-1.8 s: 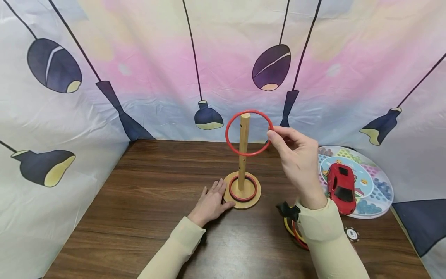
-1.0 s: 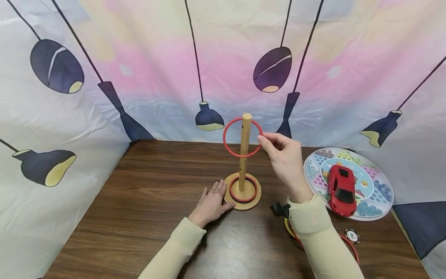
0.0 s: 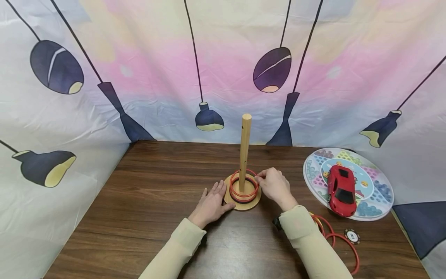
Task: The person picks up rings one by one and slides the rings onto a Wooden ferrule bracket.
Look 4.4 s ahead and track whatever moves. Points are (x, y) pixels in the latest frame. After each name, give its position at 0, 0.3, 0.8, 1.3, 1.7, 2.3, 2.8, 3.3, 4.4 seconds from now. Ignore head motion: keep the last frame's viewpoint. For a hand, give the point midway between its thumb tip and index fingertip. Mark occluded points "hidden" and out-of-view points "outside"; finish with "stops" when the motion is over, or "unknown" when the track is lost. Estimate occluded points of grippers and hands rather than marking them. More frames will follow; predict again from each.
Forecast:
right hand: (250, 178) (249, 182) (249, 184) (248, 186) (251, 184) (280, 193) (321, 244) (327, 268) (324, 262)

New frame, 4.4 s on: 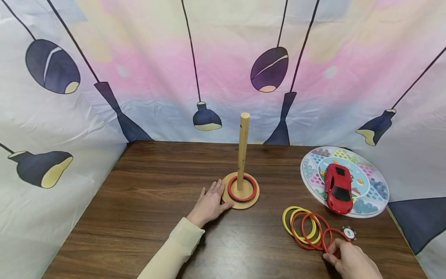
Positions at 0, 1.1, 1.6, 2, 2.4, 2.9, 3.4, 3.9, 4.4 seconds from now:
red plastic ring: (338, 247) (337, 234) (334, 220) (322, 205) (302, 187) (277, 170) (259, 148) (249, 134) (245, 131)
right hand: (322, 259) (334, 239) (339, 223) (328, 207) (313, 188) (289, 169) (272, 151) (263, 139) (258, 137)

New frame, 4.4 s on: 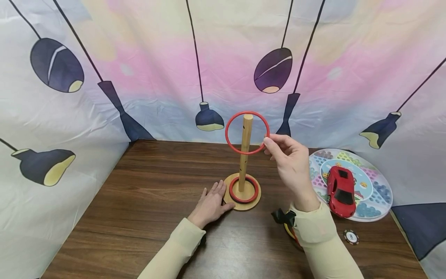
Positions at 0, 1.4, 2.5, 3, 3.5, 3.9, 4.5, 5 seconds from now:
red plastic ring: (247, 133) (245, 184) (245, 188) stops
right hand: (261, 139) (252, 180) (250, 184) (258, 183) (288, 208) (303, 245) (302, 249) (305, 245)

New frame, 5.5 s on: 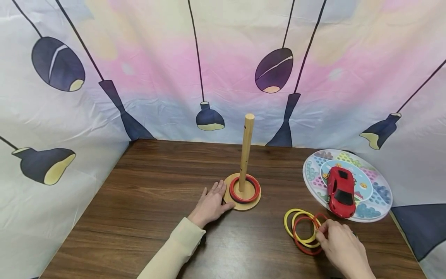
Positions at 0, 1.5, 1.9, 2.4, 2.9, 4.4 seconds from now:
red plastic ring: (322, 228) (308, 183) (292, 167) (275, 154) (259, 145) (243, 152)
right hand: (314, 236) (323, 185) (307, 168) (291, 153) (276, 143) (253, 152)

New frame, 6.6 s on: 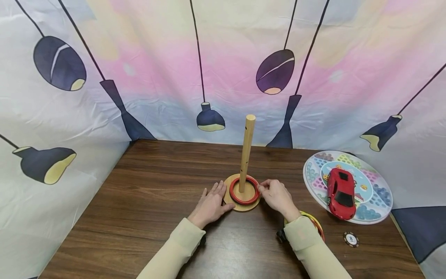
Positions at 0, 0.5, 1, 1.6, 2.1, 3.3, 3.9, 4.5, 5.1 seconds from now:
red plastic ring: (309, 236) (309, 236) (309, 236) (308, 236) (308, 235) (315, 216) (306, 185) (283, 158) (254, 132)
right hand: (253, 187) (272, 201) (292, 238) (288, 243) (291, 240) (315, 220) (319, 188) (299, 163) (270, 138)

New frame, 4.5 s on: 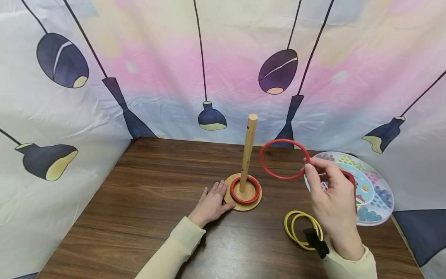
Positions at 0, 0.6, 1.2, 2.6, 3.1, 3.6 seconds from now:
red plastic ring: (285, 159) (256, 133) (253, 138) (246, 187) stops
right hand: (300, 164) (272, 139) (265, 141) (255, 183) (255, 184) (254, 188)

